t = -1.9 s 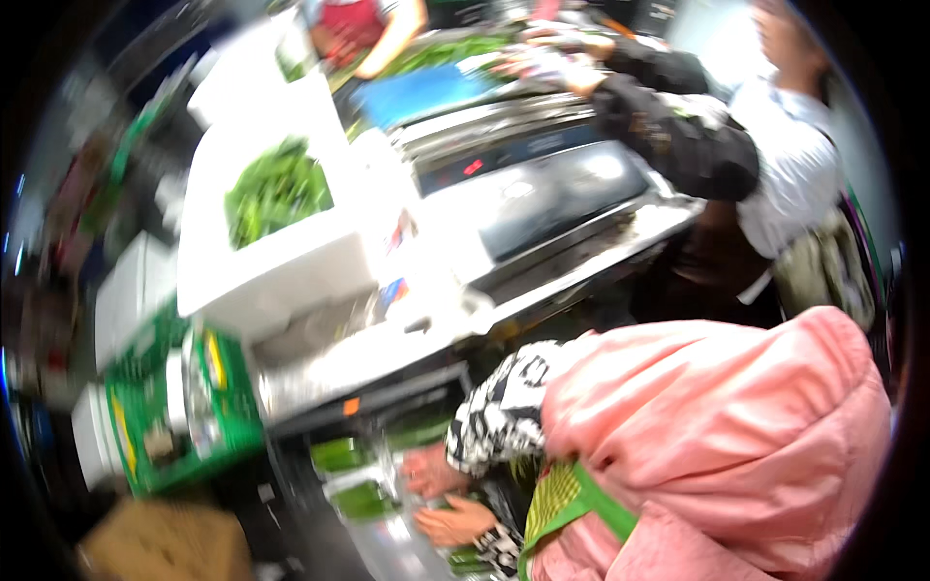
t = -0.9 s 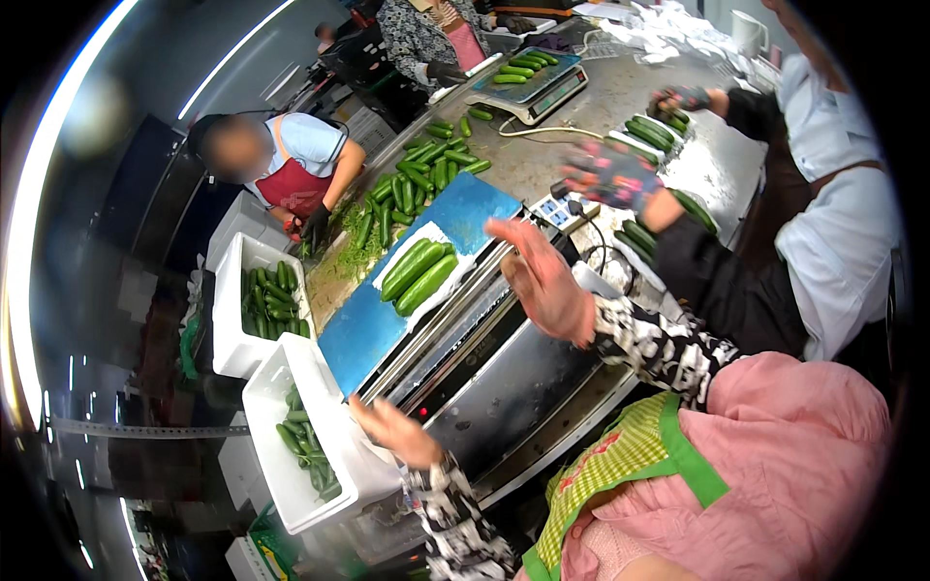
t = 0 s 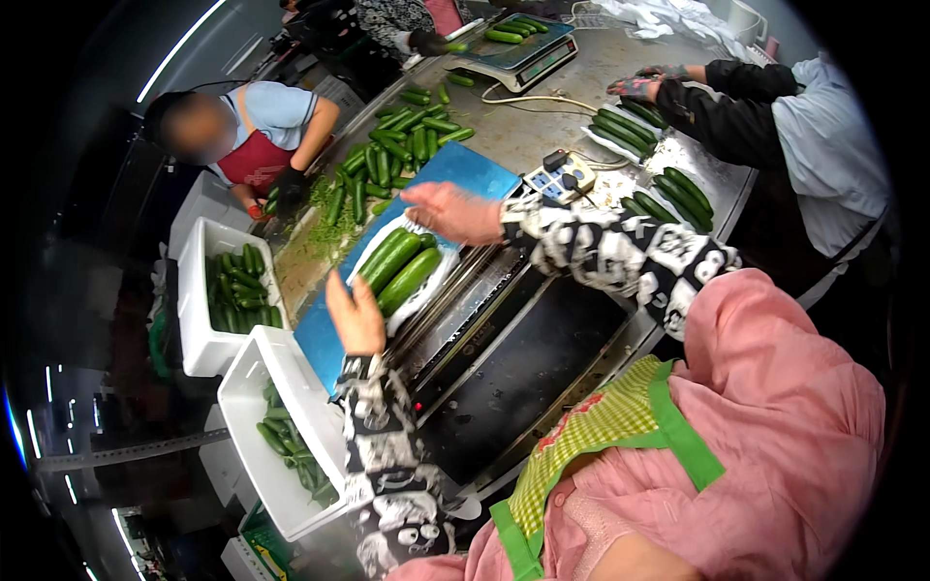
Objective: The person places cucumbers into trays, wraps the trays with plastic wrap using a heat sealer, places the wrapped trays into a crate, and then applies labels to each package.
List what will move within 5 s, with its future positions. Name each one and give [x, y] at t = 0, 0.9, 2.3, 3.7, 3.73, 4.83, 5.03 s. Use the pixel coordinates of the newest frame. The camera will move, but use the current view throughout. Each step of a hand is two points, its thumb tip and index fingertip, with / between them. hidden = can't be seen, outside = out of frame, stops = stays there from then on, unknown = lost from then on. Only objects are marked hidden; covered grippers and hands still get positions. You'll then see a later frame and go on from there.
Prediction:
white tray of cucumbers: [398, 270] [379, 272] [539, 368] outside outside outside hidden
clear plastic wrap: hidden [358, 250] [535, 300] hidden hidden hidden hidden
left hand: [353, 287]/[331, 280] [266, 301]/[269, 295] [470, 383]/[466, 368] outside/[459, 580] outside outside outside
right hand: [407, 224]/[400, 204] [401, 173]/[376, 161] [568, 300]/[569, 305] outside/[461, 578] outside outside outside

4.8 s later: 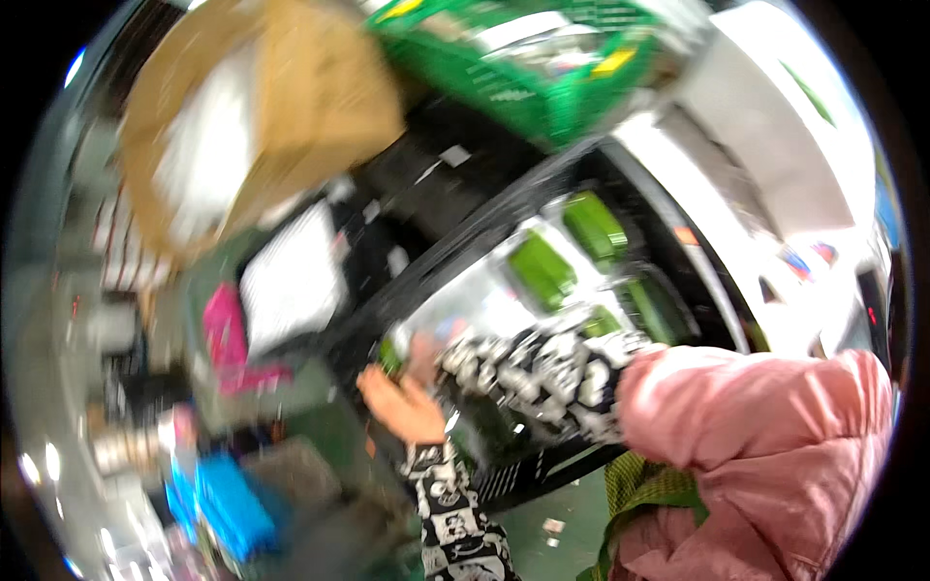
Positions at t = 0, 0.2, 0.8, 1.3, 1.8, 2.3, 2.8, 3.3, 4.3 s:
clear plastic wrap: hidden hidden hidden [852, 303] [852, 303] [855, 308] hidden [859, 272] hidden
left hand: [399, 383]/[371, 380] [417, 331]/[388, 330] [603, 195]/[569, 158] unknown
right hand: [387, 394]/[401, 362] [436, 410]/[429, 373] [879, 410]/[874, 387] unknown

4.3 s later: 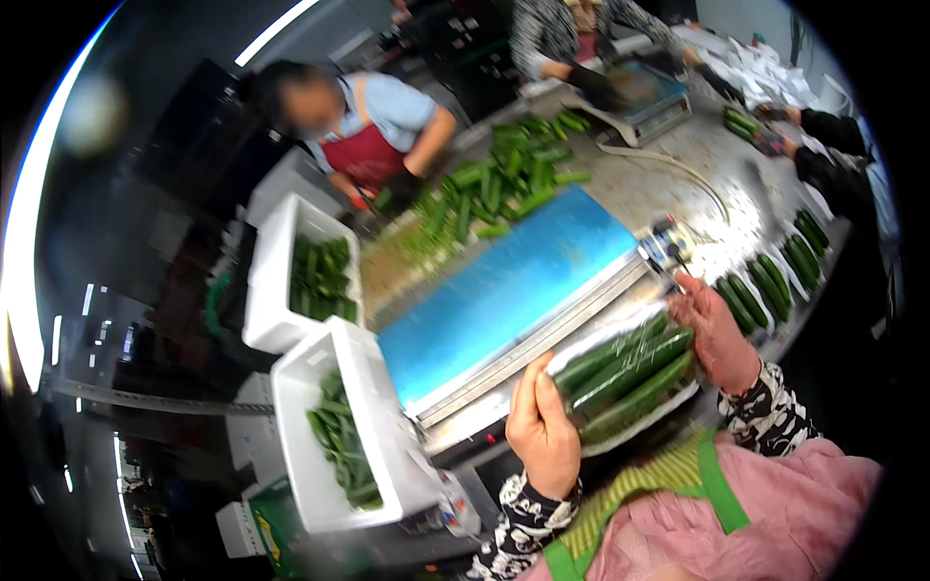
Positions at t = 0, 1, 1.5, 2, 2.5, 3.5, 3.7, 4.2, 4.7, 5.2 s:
white tray of cucumbers: [625, 378] [623, 532] [568, 571] outside outside outside outside outside hidden hidden
clear plastic wrap: [610, 341] [549, 368] stops
left hand: [542, 376]/[546, 356] [640, 532]/[611, 498] [587, 577]/[535, 533] outside outside outside outside outside outside [590, 432]/[585, 384]
right hand: [670, 308]/[663, 290] [588, 496]/[577, 491] [570, 555]/[550, 540] outside outside outside outside outside outside [773, 359]/[765, 366]

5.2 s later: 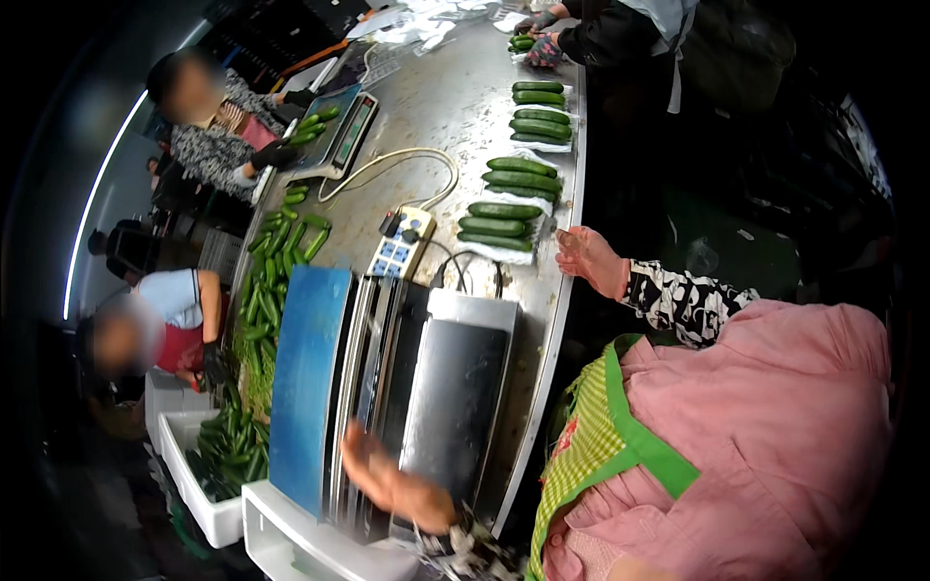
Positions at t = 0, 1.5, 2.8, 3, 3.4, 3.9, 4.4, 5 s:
white tray of cucumbers: [498, 227] [382, 243] [307, 428] [311, 421] [303, 420] [314, 417] [307, 421] [300, 413]
left hand: [370, 477]/[348, 443] [326, 222]/[313, 244] [285, 464]/[286, 456] [284, 455]/[285, 448] [281, 448]/[277, 448] [282, 436]/[274, 432] [285, 449]/[270, 446] [344, 480]/[339, 476]
right hand: [544, 233]/[547, 243] [413, 191]/[410, 197] [279, 419]/[273, 410] [282, 419]/[279, 415] [271, 422]/[264, 405] [286, 427]/[283, 410] [276, 416]/[265, 396] [364, 354]/[358, 358]

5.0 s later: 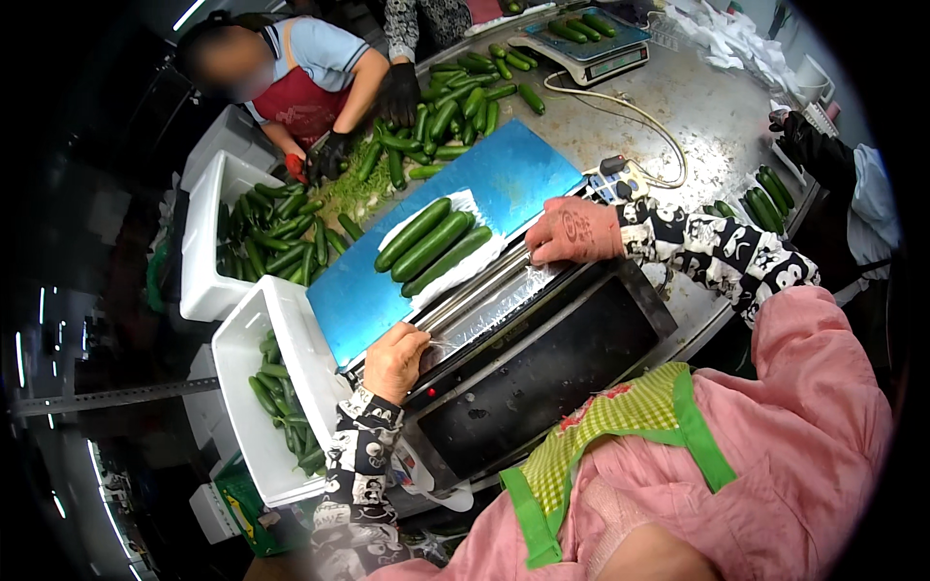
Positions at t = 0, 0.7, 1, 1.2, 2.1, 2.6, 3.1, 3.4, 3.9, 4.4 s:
white tray of cucumbers: [434, 245] [434, 245] [438, 254] [438, 255] [576, 371] [558, 481] [534, 514] [480, 559] outside [441, 578]
clear plastic wrap: [487, 308] [434, 235] [440, 257] [439, 259] [538, 328] hidden hidden hidden hidden hidden
left hand: [423, 342]/[424, 335] [369, 248]/[372, 240] [373, 257]/[383, 259] [371, 262]/[381, 258] [496, 382]/[496, 374] [572, 488]/[519, 464] [547, 521]/[495, 494] [485, 560]/[448, 539] outside outside/[437, 579]
right hand: [559, 256]/[550, 254] [466, 194]/[471, 188] [473, 197]/[478, 199] [466, 204]/[474, 204] [599, 307]/[597, 313] [512, 444]/[507, 440] [503, 488]/[501, 482] [459, 545]/[443, 527] outside/[395, 562] [451, 571]/[432, 560]

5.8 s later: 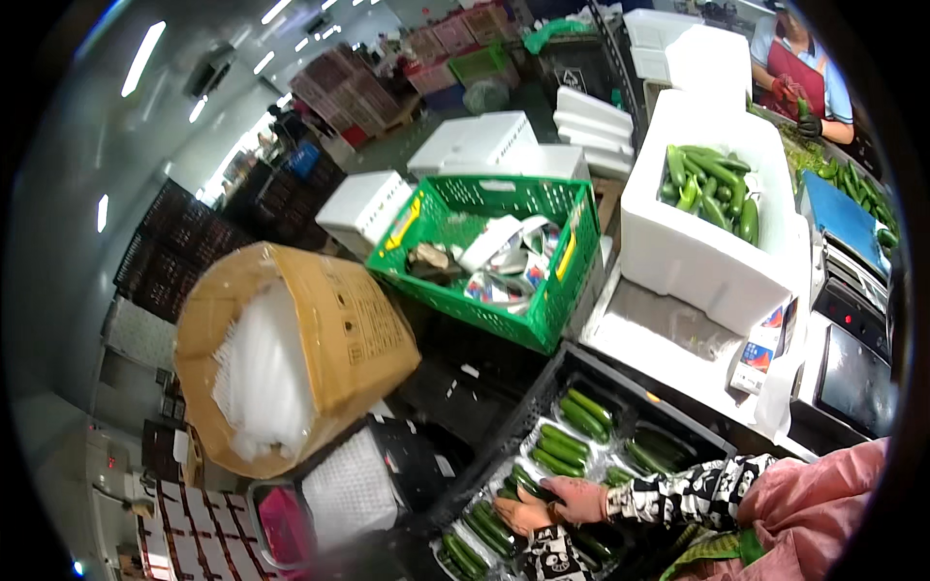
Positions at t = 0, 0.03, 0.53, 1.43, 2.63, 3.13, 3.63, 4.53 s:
strip of printed labels: [761, 349] [761, 349] [761, 349] [761, 349] [761, 342] [754, 347] [761, 352] [832, 502]
left hand: [522, 483]/[496, 497] [521, 485]/[493, 499] [520, 495]/[500, 502] [545, 466]/[522, 455] [750, 365]/[739, 382] [780, 389]/[762, 409] [733, 455]/[721, 458] [821, 438]/[827, 431]
right hand: [555, 502]/[541, 477] [547, 501]/[535, 473] [531, 502]/[515, 479] [554, 469]/[549, 442] [797, 465]/[798, 456] [772, 312]/[779, 292] [784, 327]/[787, 312] unknown

